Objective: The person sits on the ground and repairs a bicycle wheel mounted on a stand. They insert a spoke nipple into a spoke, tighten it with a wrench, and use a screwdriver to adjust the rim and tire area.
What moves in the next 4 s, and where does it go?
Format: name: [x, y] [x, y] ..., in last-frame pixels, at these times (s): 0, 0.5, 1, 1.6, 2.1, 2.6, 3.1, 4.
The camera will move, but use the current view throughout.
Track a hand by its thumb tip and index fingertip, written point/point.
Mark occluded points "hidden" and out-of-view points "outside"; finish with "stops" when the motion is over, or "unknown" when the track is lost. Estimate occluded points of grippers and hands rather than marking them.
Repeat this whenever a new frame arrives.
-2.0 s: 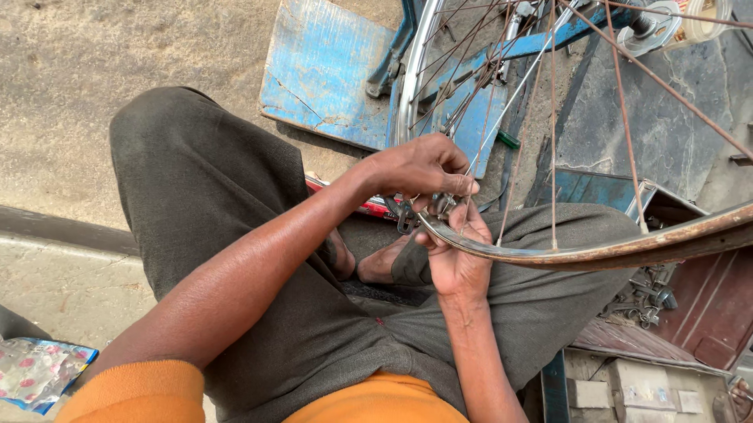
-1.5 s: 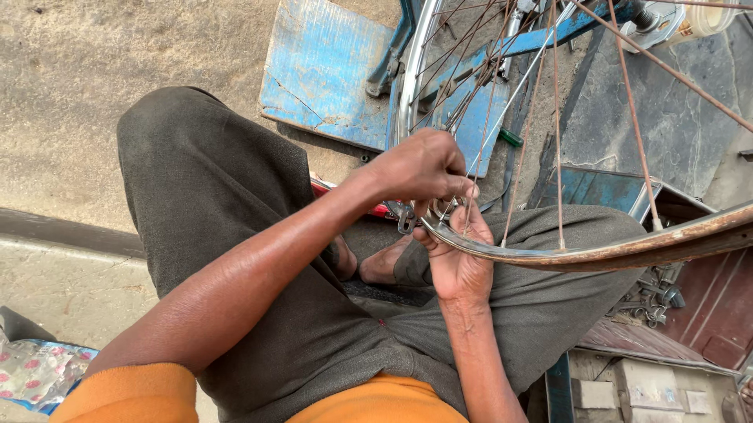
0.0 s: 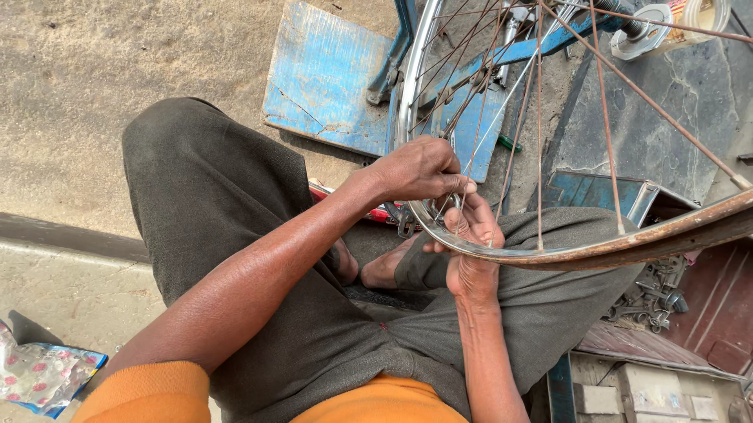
rusty spoked bicycle wheel: [576, 94] [575, 92] [566, 105] [468, 87] [485, 37] outside outside [629, 62]
green-handled screwdriver: [507, 143] [507, 143] [507, 143] [507, 143] [507, 143] [522, 143] [537, 142] [561, 329]
ring-shaped metal spoke wrench: [453, 204] hidden hidden [542, 183] [484, 159] [511, 148] [511, 148] hidden
left hand: [467, 191]/[446, 195] [458, 183]/[439, 193] [445, 182]/[421, 186] [427, 177]/[411, 188] [486, 167]/[435, 145] [491, 148]/[481, 134] [499, 163]/[493, 127] [536, 179]/[545, 171]
right hand: [455, 214]/[456, 190] [448, 211]/[458, 181] [435, 211]/[441, 187] [470, 174]/[469, 165] [438, 141]/[440, 145] [486, 144]/[500, 127] [536, 149]/[531, 151] [531, 359]/[548, 315]

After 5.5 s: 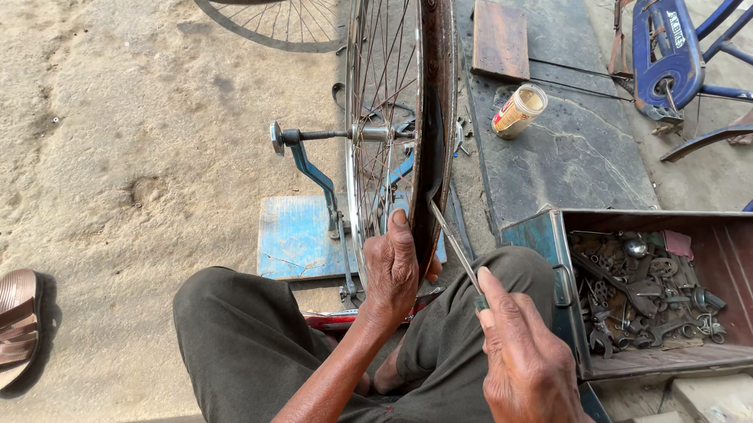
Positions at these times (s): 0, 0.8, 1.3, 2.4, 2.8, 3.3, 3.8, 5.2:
rusty spoked bicycle wheel: [402, 135] [405, 129] [400, 134] [398, 129] [399, 128] [406, 140] [404, 142] [429, 133]
green-handled screwdriver: [473, 282] [470, 223] [456, 296] [447, 273] [444, 287] [500, 289] [483, 268] [517, 198]
left hand: [399, 220]/[432, 262] [405, 216]/[437, 255] [400, 219]/[432, 259] [408, 230]/[425, 258] [410, 214]/[431, 243] [412, 186]/[434, 212] [403, 187]/[445, 214] [439, 213]/[429, 188]
right hand: [488, 313]/[487, 267] [487, 266]/[476, 228] [459, 320]/[467, 272] [446, 304]/[454, 259] [445, 315]/[451, 270] [492, 317]/[503, 276] [486, 302]/[491, 265] [577, 213]/[530, 196]

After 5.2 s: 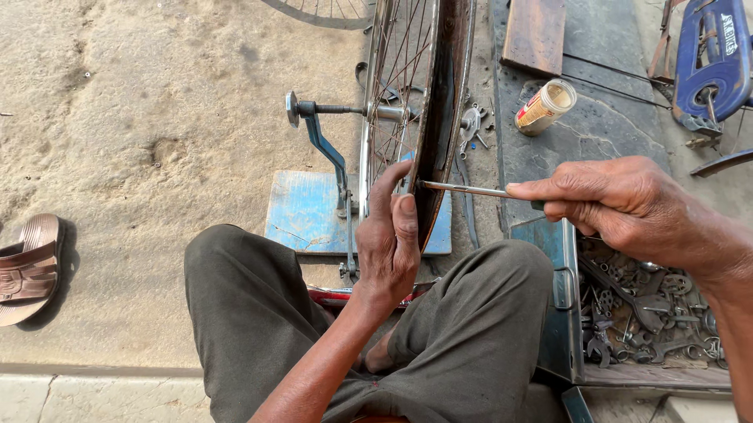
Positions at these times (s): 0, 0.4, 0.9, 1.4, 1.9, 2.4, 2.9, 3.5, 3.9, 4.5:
rusty spoked bicycle wheel: [414, 118] [418, 121] [418, 130] [409, 127] [413, 124] [421, 124] [411, 113] [401, 116] [397, 101] [394, 108]
green-handled screwdriver: [500, 194] [503, 190] [535, 134] [479, 55] [480, 40] [491, 33] [480, 286] [426, 285] [440, 240] [422, 248]
left hand: [415, 201]/[412, 175] [419, 193]/[426, 166] [422, 192]/[414, 179] [412, 304]/[396, 303] [422, 209]/[417, 198] [424, 201]/[423, 201] [427, 193]/[418, 199] [404, 50]/[417, 76] [412, 47]/[410, 121] [410, 44]/[411, 115]
right hand: [564, 217]/[516, 193] [557, 223]/[526, 197] [540, 159]/[553, 107] [433, 73]/[469, 21] [450, 59]/[464, 11] [453, 44]/[462, 4] [472, 298]/[488, 251] [428, 315]/[440, 279] [424, 293]/[439, 255] [408, 306]/[424, 268]

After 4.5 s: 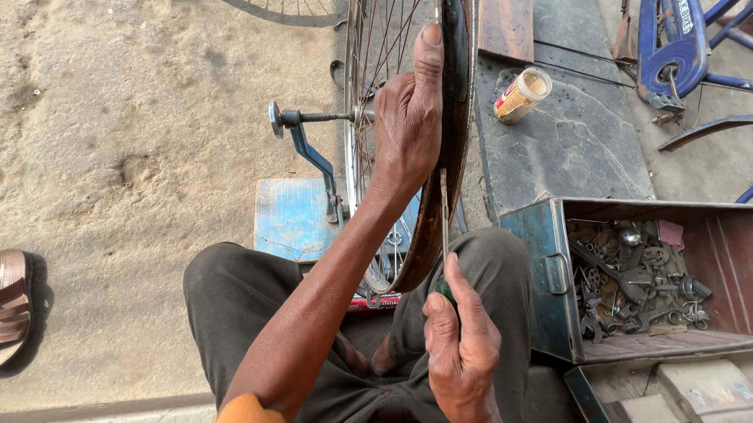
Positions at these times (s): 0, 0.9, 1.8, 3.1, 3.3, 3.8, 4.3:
rusty spoked bicycle wheel: [409, 121] [387, 120] [416, 110] [405, 107] [402, 105] [397, 103] [419, 101]
green-handled screwdriver: [446, 258] [435, 258] [503, 210] [482, 255] [473, 239] [457, 189] [486, 188]
left hand: [428, 58]/[423, 126] [405, 47]/[419, 117] [425, 43]/[424, 114] [422, 61]/[431, 114] [421, 75]/[430, 118] [414, 133]/[420, 159] [457, 137]/[459, 107]
right hand: [439, 318]/[450, 278] [428, 300]/[448, 261] [530, 258]/[519, 208] [487, 299]/[500, 254] [467, 285]/[478, 247] [456, 237]/[465, 197] [490, 226]/[499, 179]

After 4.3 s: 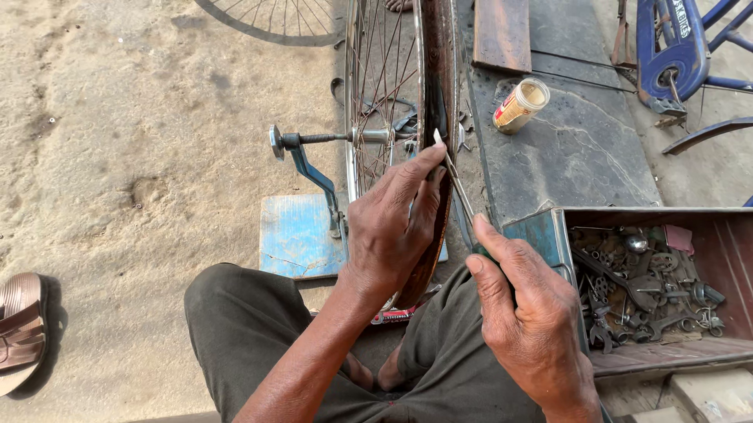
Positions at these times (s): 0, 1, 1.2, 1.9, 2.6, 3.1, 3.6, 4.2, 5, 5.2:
rusty spoked bicycle wheel: [402, 137] [408, 159] [406, 156] [383, 136] [403, 124] [436, 120] [416, 110] [421, 115] [425, 126] [424, 131]
green-handled screwdriver: [472, 221] [520, 253] [511, 240] [481, 257] [513, 196] [543, 195] [523, 156] [524, 118] [512, 184] [529, 232]
left hand: [442, 171]/[441, 142] [368, 175]/[376, 154] [394, 126]/[392, 152] [393, 155]/[414, 185] [413, 136]/[433, 177] [413, 126]/[453, 142] [414, 111]/[447, 148] [417, 88]/[435, 138] [417, 82]/[429, 132] [422, 67]/[424, 121]
right hand: [478, 259]/[484, 212] [516, 285]/[520, 242] [518, 290]/[520, 245] [487, 334]/[485, 274] [548, 249]/[518, 197] [603, 240]/[549, 195] [563, 194]/[534, 157] [635, 143]/[560, 108] [540, 240]/[532, 188] [547, 260]/[555, 220]

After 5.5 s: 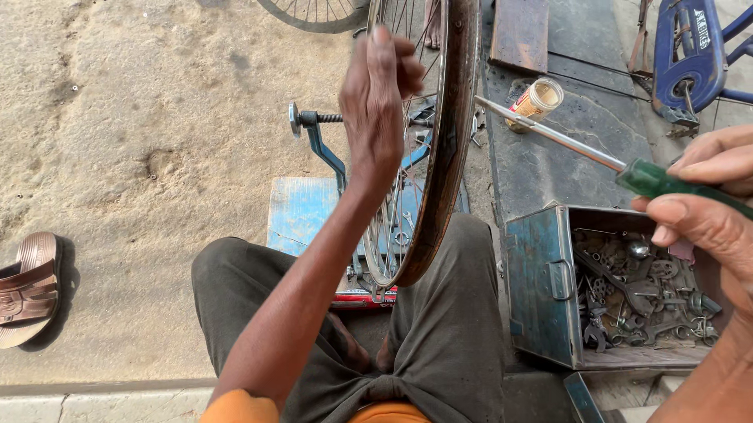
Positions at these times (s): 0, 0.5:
green-handled screwdriver: [618, 167] [572, 114]
left hand: [387, 39]/[417, 60] [464, 1]/[471, 10]
right hand: [639, 204]/[658, 184] [586, 107]/[614, 81]

